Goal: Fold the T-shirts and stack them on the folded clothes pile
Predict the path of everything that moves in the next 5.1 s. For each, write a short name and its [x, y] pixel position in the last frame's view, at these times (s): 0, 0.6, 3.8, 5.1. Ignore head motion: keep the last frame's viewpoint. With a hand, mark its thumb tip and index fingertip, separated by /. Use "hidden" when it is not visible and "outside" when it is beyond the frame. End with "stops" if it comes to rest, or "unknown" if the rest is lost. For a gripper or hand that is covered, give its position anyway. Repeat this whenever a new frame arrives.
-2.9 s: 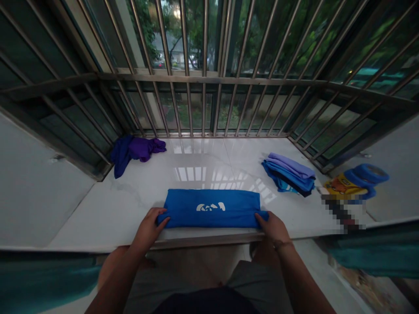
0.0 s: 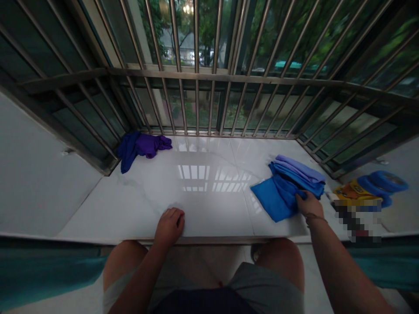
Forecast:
bright blue T-shirt with white print: hidden [273, 196] [306, 167] [310, 172]
left hand: [180, 216]/[183, 217] [180, 216]/[183, 217] [180, 216]/[183, 218] [130, 156]/[132, 156]

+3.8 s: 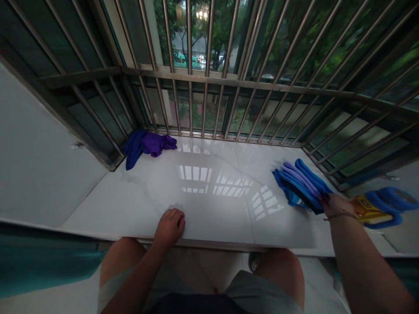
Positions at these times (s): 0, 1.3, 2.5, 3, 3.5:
navy blue polo shirt: [134, 147] [137, 143] outside [214, 147] [214, 208]
left hand: [180, 217]/[183, 219] [136, 154]/[138, 153] unknown
right hand: [321, 180]/[316, 179] [258, 222]/[254, 212] [207, 274]/[196, 259] [354, 94]/[336, 102] [282, 257]/[269, 234]

